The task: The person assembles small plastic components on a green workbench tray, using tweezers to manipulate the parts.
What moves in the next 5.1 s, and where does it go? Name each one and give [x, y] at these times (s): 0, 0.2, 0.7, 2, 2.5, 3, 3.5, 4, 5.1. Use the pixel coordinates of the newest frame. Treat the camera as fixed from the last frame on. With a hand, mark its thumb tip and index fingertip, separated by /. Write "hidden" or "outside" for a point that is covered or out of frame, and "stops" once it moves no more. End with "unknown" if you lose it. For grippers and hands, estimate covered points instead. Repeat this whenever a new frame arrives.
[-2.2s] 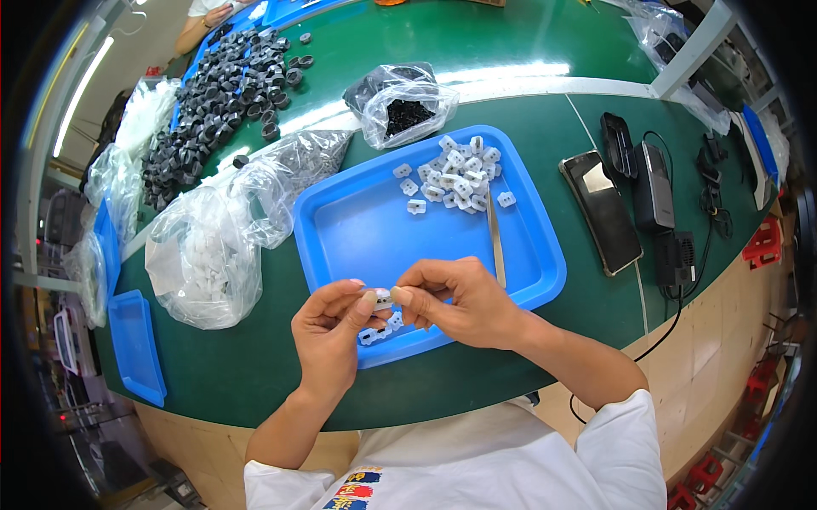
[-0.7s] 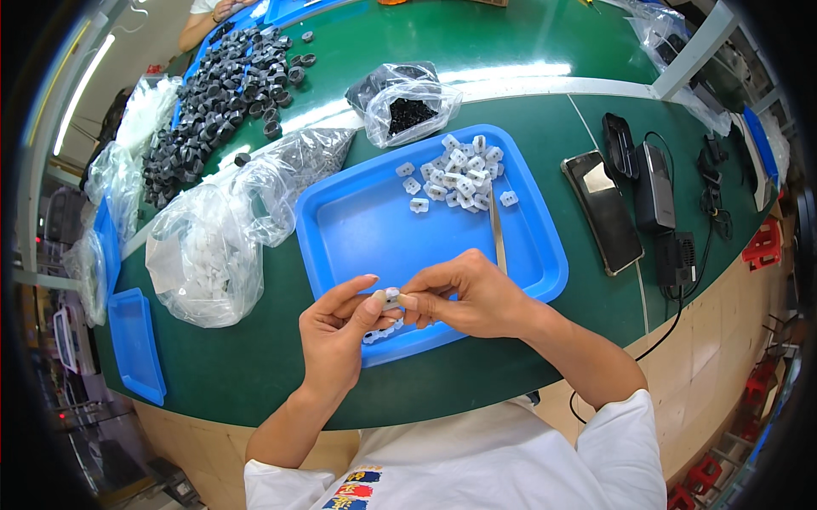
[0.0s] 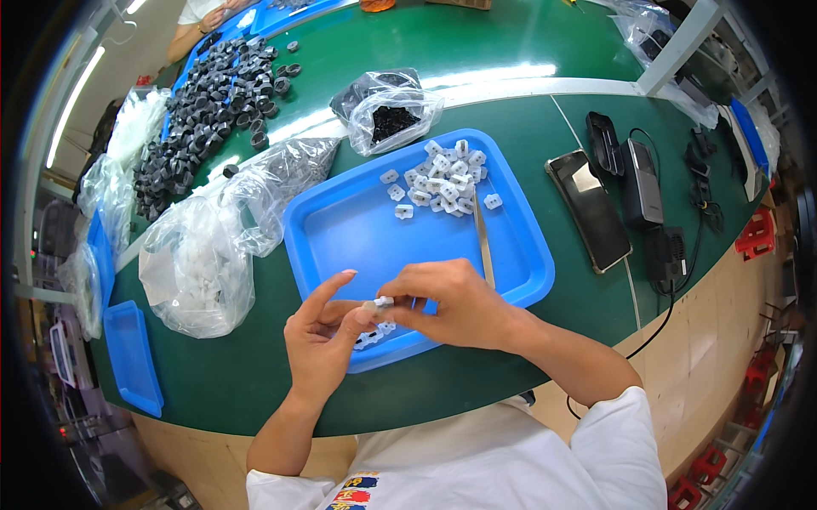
small white plastic housing: [383, 303] [416, 231] hidden hidden hidden hidden hidden hidden hidden
small white plastic housing: hidden [359, 319] [359, 319] [359, 319] [359, 319] [359, 319] [359, 319] [359, 319] [368, 300]
left hand: [364, 307]/[356, 278] [320, 282]/[312, 260] [252, 211]/[251, 195] [274, 207]/[273, 203] [276, 197]/[277, 195] [402, 303]/[401, 258] [398, 301]/[405, 258] [354, 327]/[365, 299] [356, 310]/[354, 281]
right hand: [389, 314]/[382, 297] [418, 259]/[415, 235] [415, 252]/[418, 233] [402, 275]/[405, 261] [417, 270]/[418, 255] [406, 315]/[392, 291] [422, 282]/[426, 290] [395, 295]/[389, 291] [386, 299]/[382, 296]

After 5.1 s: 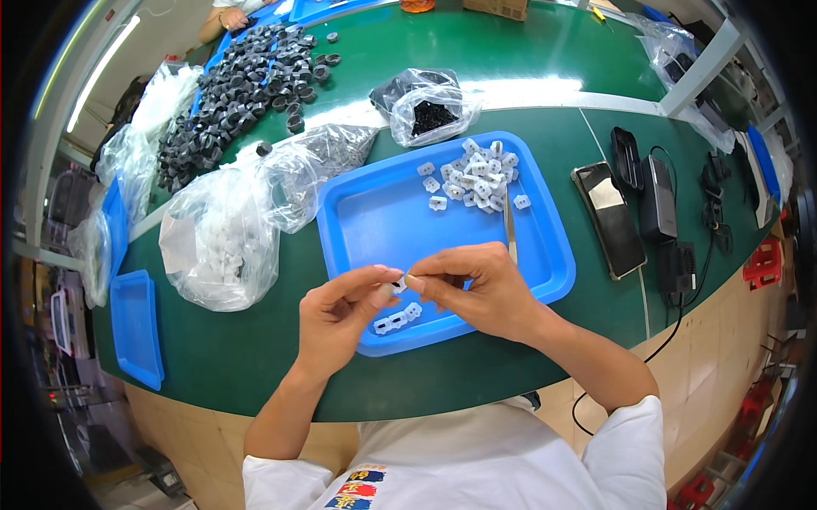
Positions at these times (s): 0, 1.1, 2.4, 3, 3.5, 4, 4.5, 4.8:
left hand: [384, 294]/[385, 265] [377, 296]/[368, 266] [381, 297]/[383, 281] [383, 297]/[386, 280] [386, 297]/[389, 279] [383, 292]/[377, 261] [386, 442]/[403, 415] [262, 268]/[265, 244]
right hand: [417, 284]/[411, 282] [407, 285]/[407, 283] [408, 292]/[411, 296] [413, 295]/[412, 298] [414, 293]/[413, 296] [418, 296]/[414, 271] [482, 216]/[481, 188] [424, 441]/[392, 416]

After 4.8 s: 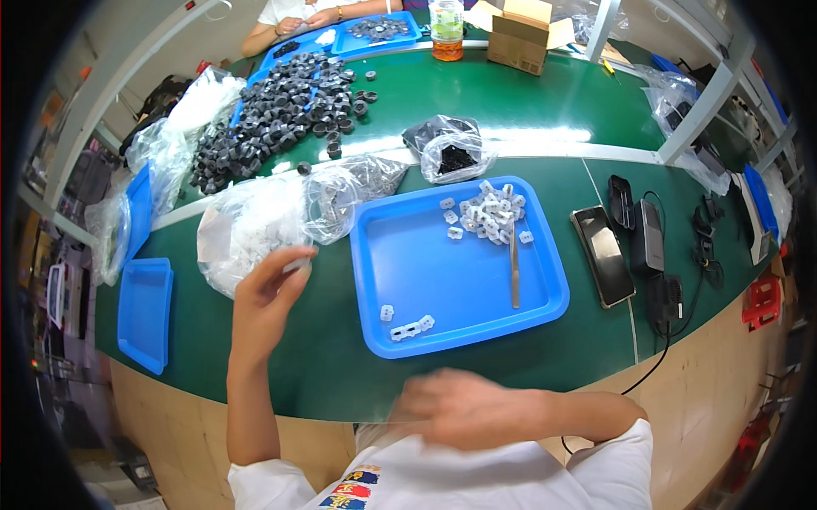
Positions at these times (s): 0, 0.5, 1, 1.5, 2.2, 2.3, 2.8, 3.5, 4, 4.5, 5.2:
small white plastic housing: [426, 323] [426, 323] [426, 323] [426, 323] hidden hidden hidden hidden [421, 290] [413, 283] [407, 283]
left hand: [298, 269]/[303, 250] [331, 208]/[332, 203] [334, 197]/[334, 187] [324, 208]/[324, 199] [427, 299]/[435, 274] [428, 295]/[436, 269] [443, 327]/[451, 307] [425, 320]/[442, 302] [427, 295]/[431, 273] [421, 289]/[422, 268] [418, 290]/[425, 277]
right hand: [426, 441]/[398, 417] [445, 378]/[429, 357] [432, 327]/[428, 316] [421, 310]/[408, 273] [434, 316]/[433, 300] [444, 302]/[444, 295] [466, 267]/[468, 267] [461, 272]/[462, 273] [460, 278]/[458, 278] [453, 287]/[455, 289] [445, 298]/[453, 304]

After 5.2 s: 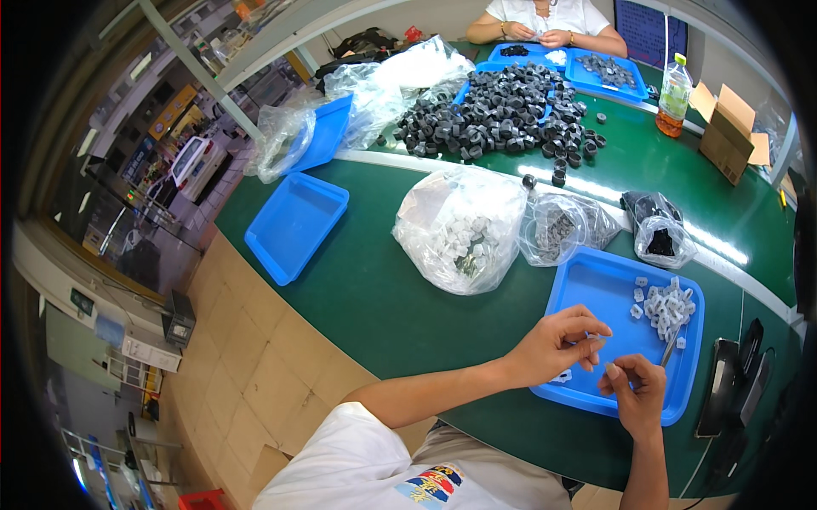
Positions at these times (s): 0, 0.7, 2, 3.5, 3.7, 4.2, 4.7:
small white plastic housing: [594, 337] [587, 351] [587, 364] [591, 360] [590, 357] [606, 357] hidden
left hand: [596, 347]/[607, 338] [584, 340]/[590, 327] [585, 353]/[590, 342] [586, 350]/[590, 343] [585, 349]/[587, 339] [572, 315]/[575, 295] [542, 359]/[566, 349]
right hand: [609, 365]/[609, 372] [602, 363]/[596, 364] [597, 369]/[591, 375] [599, 366]/[591, 370] [598, 367]/[593, 366] [604, 364]/[612, 347] [640, 335]/[654, 314]

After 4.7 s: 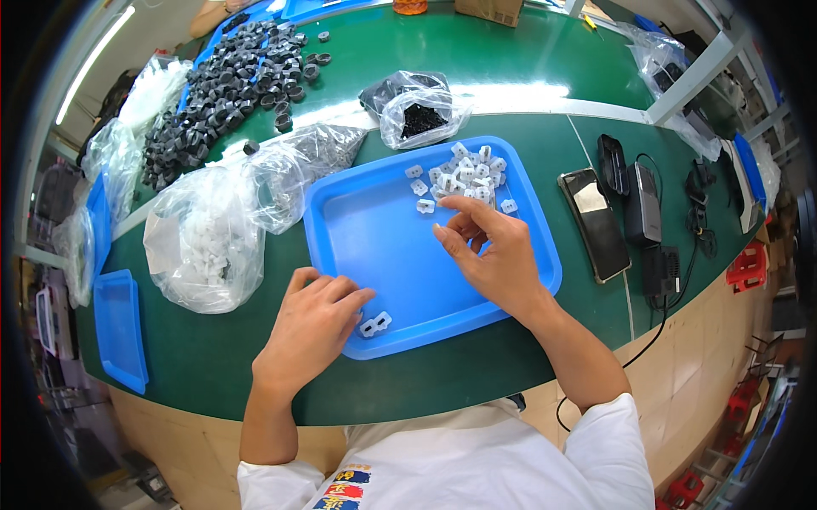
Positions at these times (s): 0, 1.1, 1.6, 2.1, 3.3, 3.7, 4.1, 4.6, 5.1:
small white plastic housing: [359, 312] [365, 265] [377, 270] [351, 251] hidden [391, 283] [402, 274] [402, 279] [396, 283]
left hand: [354, 318]/[369, 295] [362, 273]/[373, 246] [375, 277]/[382, 257] [354, 254]/[348, 232] [375, 273]/[380, 259] [395, 295]/[400, 279] [401, 286]/[406, 270] [403, 293]/[406, 276] [394, 293]/[395, 275]
right hand: [440, 233]/[443, 201] [373, 128]/[375, 117] [266, 219]/[252, 211] [334, 203]/[312, 181] [296, 190]/[292, 189] [422, 247]/[411, 239] [433, 260]/[419, 246] [436, 258]/[423, 247] [433, 266]/[423, 244]

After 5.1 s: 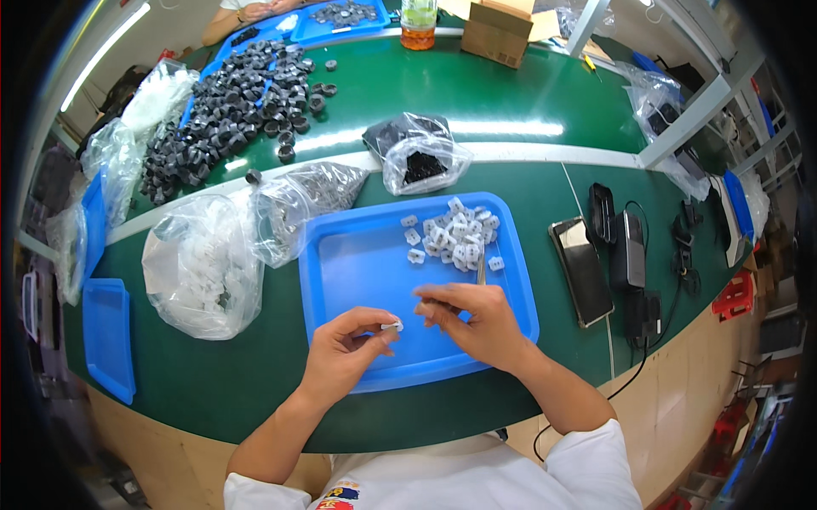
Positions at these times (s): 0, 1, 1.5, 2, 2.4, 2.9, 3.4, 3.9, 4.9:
left hand: [390, 334]/[392, 316] [389, 332]/[391, 310] [388, 332]/[389, 312] [387, 334]/[390, 312] [392, 339]/[396, 318] [388, 333]/[392, 312] [390, 333]/[397, 315] [390, 333]/[398, 316] [364, 368]/[377, 338]
right hand: [428, 311]/[420, 290] [423, 318]/[413, 313] [420, 324]/[414, 314] [419, 329]/[415, 332] [420, 342]/[417, 344] [419, 331]/[413, 332] [416, 330]/[412, 332] unknown

